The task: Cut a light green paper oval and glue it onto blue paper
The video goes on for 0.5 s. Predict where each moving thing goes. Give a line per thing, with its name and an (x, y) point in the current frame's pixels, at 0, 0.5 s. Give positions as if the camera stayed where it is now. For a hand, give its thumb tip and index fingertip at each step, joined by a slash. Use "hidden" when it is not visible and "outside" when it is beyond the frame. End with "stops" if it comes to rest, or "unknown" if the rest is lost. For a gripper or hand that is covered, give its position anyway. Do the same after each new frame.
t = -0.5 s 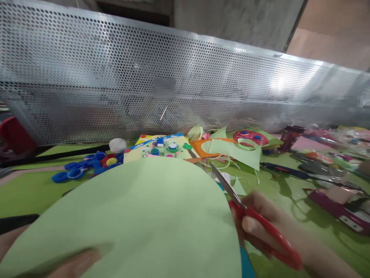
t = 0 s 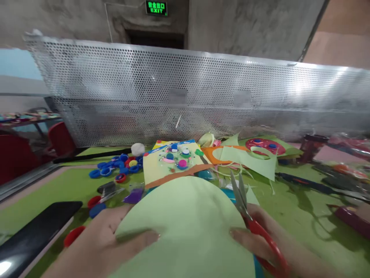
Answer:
light green paper oval: (182, 243) (196, 211)
red-handled scissors: (250, 221) (273, 213)
right hand: (229, 227)/(229, 224) (237, 210)/(236, 202)

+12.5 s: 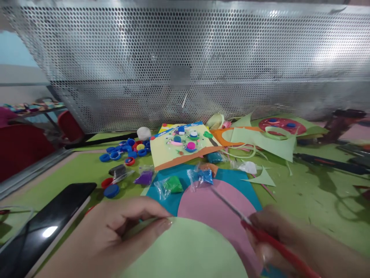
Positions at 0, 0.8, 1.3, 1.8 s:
light green paper oval: hidden (196, 210) (203, 194) (203, 194)
red-handled scissors: (249, 224) (262, 188) (267, 179) (265, 176)
right hand: (251, 259)/(270, 266) (233, 195)/(251, 198) (236, 187)/(251, 190) (236, 181)/(255, 190)

